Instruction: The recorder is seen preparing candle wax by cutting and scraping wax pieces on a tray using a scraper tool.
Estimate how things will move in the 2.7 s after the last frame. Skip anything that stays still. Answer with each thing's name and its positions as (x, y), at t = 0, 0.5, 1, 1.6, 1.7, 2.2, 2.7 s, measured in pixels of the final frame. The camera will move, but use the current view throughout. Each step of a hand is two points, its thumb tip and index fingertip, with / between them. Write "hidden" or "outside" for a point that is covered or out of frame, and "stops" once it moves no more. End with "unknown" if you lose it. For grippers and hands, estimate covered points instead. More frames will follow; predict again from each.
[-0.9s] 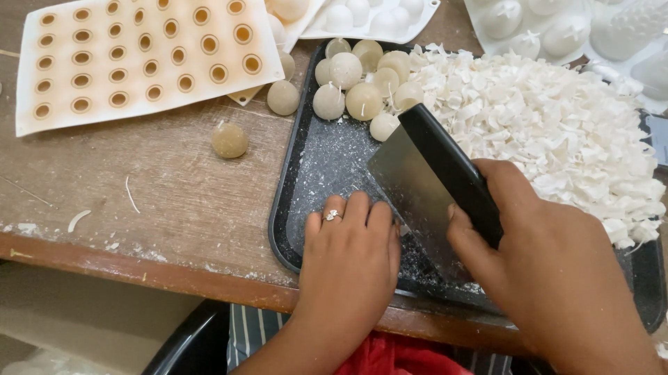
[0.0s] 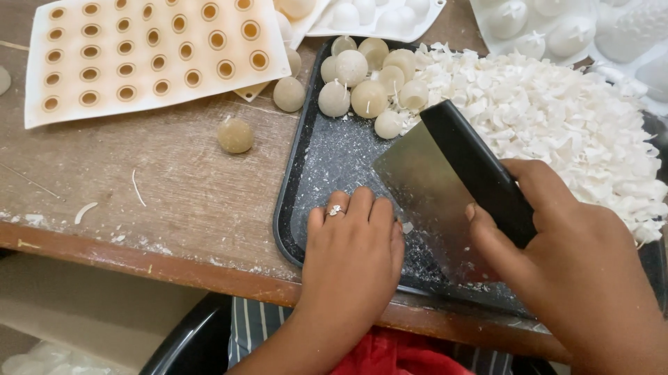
metal scraper with black handle: (451, 187) (429, 192) (455, 191) (458, 189) (451, 190) (425, 189) (466, 179)
right hand: (477, 217)/(503, 178) (459, 219)/(489, 179) (481, 214)/(513, 175) (484, 217)/(514, 176) (477, 218)/(507, 178) (452, 219)/(482, 182) (489, 203)/(523, 168)

